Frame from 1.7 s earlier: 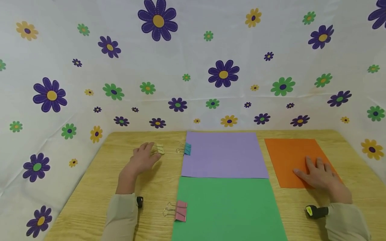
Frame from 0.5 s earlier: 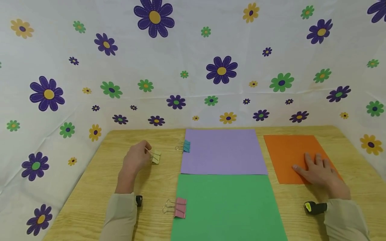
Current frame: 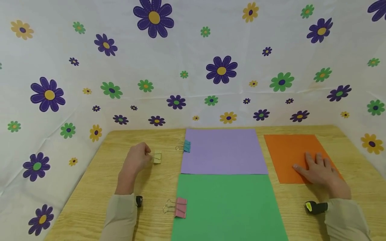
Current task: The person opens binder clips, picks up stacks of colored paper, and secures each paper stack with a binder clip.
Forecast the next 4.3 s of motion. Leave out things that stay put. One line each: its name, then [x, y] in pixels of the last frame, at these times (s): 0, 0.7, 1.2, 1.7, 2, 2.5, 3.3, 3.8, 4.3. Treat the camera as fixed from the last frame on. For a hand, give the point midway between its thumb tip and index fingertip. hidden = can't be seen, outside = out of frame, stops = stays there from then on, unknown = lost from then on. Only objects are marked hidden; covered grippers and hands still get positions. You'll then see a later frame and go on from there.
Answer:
yellow binder clip: [157, 158] [159, 157] [156, 159] [157, 153] [157, 153] [158, 149] [163, 144] stops
left hand: [147, 153] [151, 155] [150, 152] [150, 147] [150, 148] [152, 146] [152, 143] [152, 146] [154, 147]

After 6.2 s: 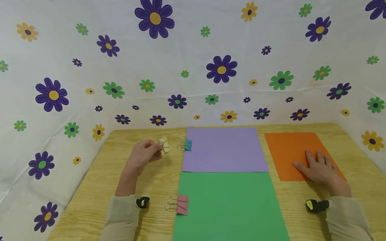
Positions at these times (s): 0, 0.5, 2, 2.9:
right hand: [289, 154] [289, 155] [294, 155] [300, 154]

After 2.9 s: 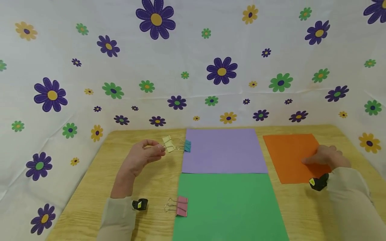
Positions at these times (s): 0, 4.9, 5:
orange paper stack: [297, 157] hidden [272, 141]

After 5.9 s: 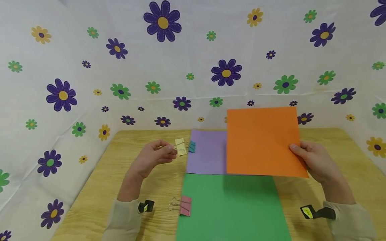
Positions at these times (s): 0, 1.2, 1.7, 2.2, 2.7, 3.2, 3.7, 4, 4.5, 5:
yellow binder clip: [180, 147] [191, 148] [194, 151] [195, 151] [194, 151] [196, 152] stops
orange paper stack: [264, 141] [257, 140] [254, 141] [254, 142] [254, 141] [244, 148] stops
left hand: [168, 147] [177, 150] [179, 152] stops
right hand: [276, 144] [271, 143] [268, 144] [267, 144] [268, 144] [259, 148] stops

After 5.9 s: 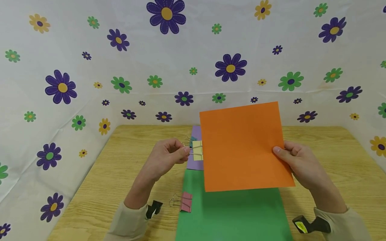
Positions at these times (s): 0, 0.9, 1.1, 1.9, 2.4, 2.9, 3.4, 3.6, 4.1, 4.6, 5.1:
orange paper stack: [244, 147] [238, 151] stops
right hand: [259, 145] [254, 148] stops

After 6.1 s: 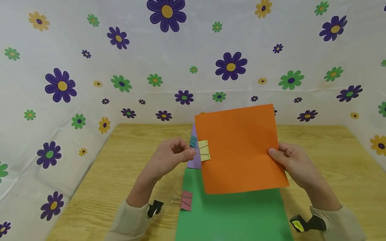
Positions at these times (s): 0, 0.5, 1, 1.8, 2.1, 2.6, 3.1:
yellow binder clip: [204, 151] [205, 152] [206, 152] [228, 147] [239, 145] [256, 148] [269, 150]
orange paper stack: [240, 149] [241, 150] [242, 150] [263, 149] [274, 147] [292, 151] [302, 155]
left hand: [187, 152] [187, 156] [190, 157] [209, 148] [220, 146] [236, 147] [248, 149]
right hand: [255, 148] [256, 149] [259, 149] [277, 149] [288, 147] [305, 153] [315, 157]

